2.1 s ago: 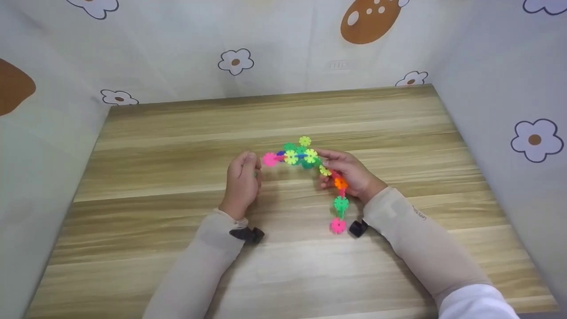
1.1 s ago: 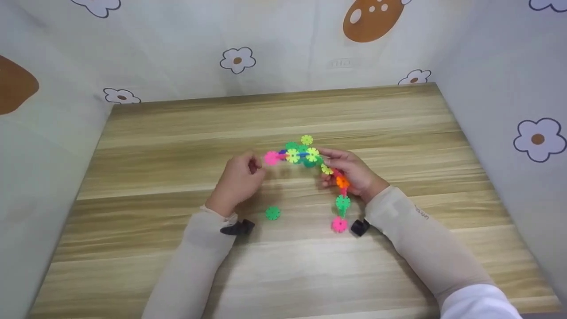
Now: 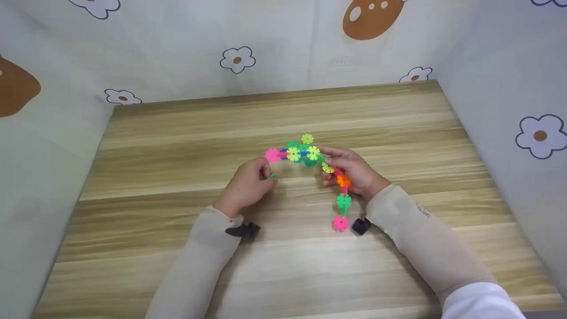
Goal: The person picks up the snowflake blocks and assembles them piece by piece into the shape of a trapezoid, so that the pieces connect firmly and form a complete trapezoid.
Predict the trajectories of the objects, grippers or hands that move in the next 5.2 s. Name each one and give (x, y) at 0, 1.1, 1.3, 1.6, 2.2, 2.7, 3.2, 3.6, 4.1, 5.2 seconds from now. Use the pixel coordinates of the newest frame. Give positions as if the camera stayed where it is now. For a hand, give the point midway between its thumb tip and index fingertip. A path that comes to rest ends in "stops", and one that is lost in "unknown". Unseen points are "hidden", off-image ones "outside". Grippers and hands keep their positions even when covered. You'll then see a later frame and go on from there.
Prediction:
multicolored snowflake block chain: (328, 167) (325, 170) (324, 171) (323, 173) (323, 175) (322, 178) (320, 180) (317, 182) (309, 190) (317, 184)
green snowflake block: (273, 176) (272, 165) (271, 165) (272, 165) (271, 164) (269, 167) (267, 169) (264, 167) (260, 166) (269, 158)
left hand: (267, 183) (268, 174) (268, 173) (269, 173) (267, 172) (266, 159) (266, 159) (263, 155) (261, 156) (269, 151)
right hand: (315, 156) (313, 160) (312, 160) (311, 161) (311, 163) (309, 167) (308, 170) (304, 171) (296, 177) (304, 172)

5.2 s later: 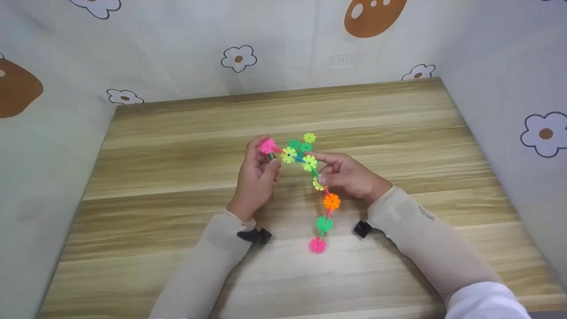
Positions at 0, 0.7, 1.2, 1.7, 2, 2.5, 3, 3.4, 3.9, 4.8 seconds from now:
green snowflake block: (270, 157) (258, 156) (268, 156) (267, 159) (267, 165) stops
left hand: (271, 150) (266, 153) (264, 151) (263, 151) (265, 152) (265, 154) (263, 151) (259, 151) (263, 151) (265, 153)
right hand: (306, 171) (311, 164) (311, 161) (306, 168) (302, 175) stops

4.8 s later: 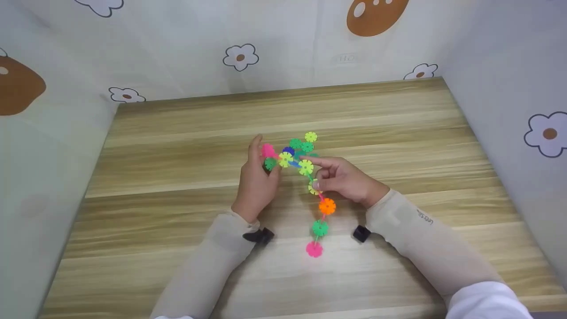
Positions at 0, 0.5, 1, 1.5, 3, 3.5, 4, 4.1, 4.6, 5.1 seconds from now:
multicolored snowflake block chain: (315, 188) (315, 186) (314, 189) (315, 188) (325, 204) (327, 214) (324, 215) (321, 215) (312, 223) (308, 218)
green snowflake block: (269, 164) (270, 164) (268, 164) (268, 164) (284, 169) (295, 175) (297, 170) stops
left hand: (266, 152) (267, 152) (266, 154) (269, 154) (288, 160) (299, 168) (294, 172) (294, 176) stops

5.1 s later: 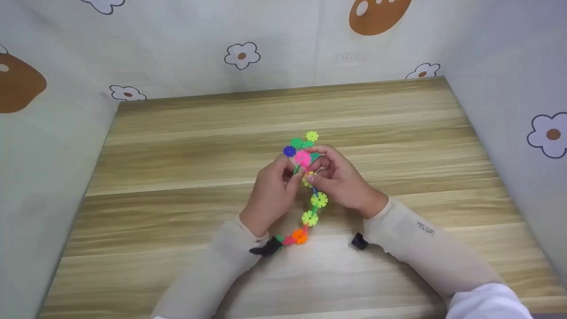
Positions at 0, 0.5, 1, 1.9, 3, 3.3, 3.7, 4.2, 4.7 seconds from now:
multicolored snowflake block chain: (309, 218) (338, 186) (343, 188) (343, 190) (345, 195) (344, 196) (343, 200) stops
green snowflake block: (297, 169) (329, 140) (328, 147) (328, 148) (325, 153) (326, 153) (324, 156) (324, 154) hidden
left hand: (296, 177) (286, 165) (298, 168) (307, 165) (311, 165) stops
right hand: (304, 166) (332, 137) (329, 145) (328, 142) (323, 147) stops

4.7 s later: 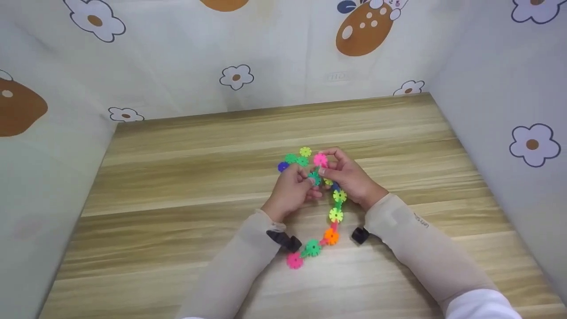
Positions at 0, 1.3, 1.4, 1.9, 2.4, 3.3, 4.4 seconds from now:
teal snowflake block: hidden (296, 175) (300, 183) (302, 190) (305, 184) (310, 184) (311, 188)
left hand: (307, 181) (295, 174) (295, 175) (297, 194) (299, 190) (312, 187) (282, 159)

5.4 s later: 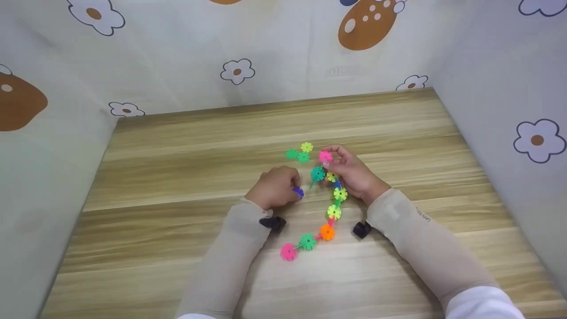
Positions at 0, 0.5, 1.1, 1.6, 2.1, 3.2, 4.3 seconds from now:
dark blue snowflake block: (299, 191) (306, 189) (307, 188) (306, 184) (303, 178) (308, 178) (310, 180)
left hand: (296, 194) (304, 185) (307, 185) (304, 181) (299, 176) (305, 176) (306, 181)

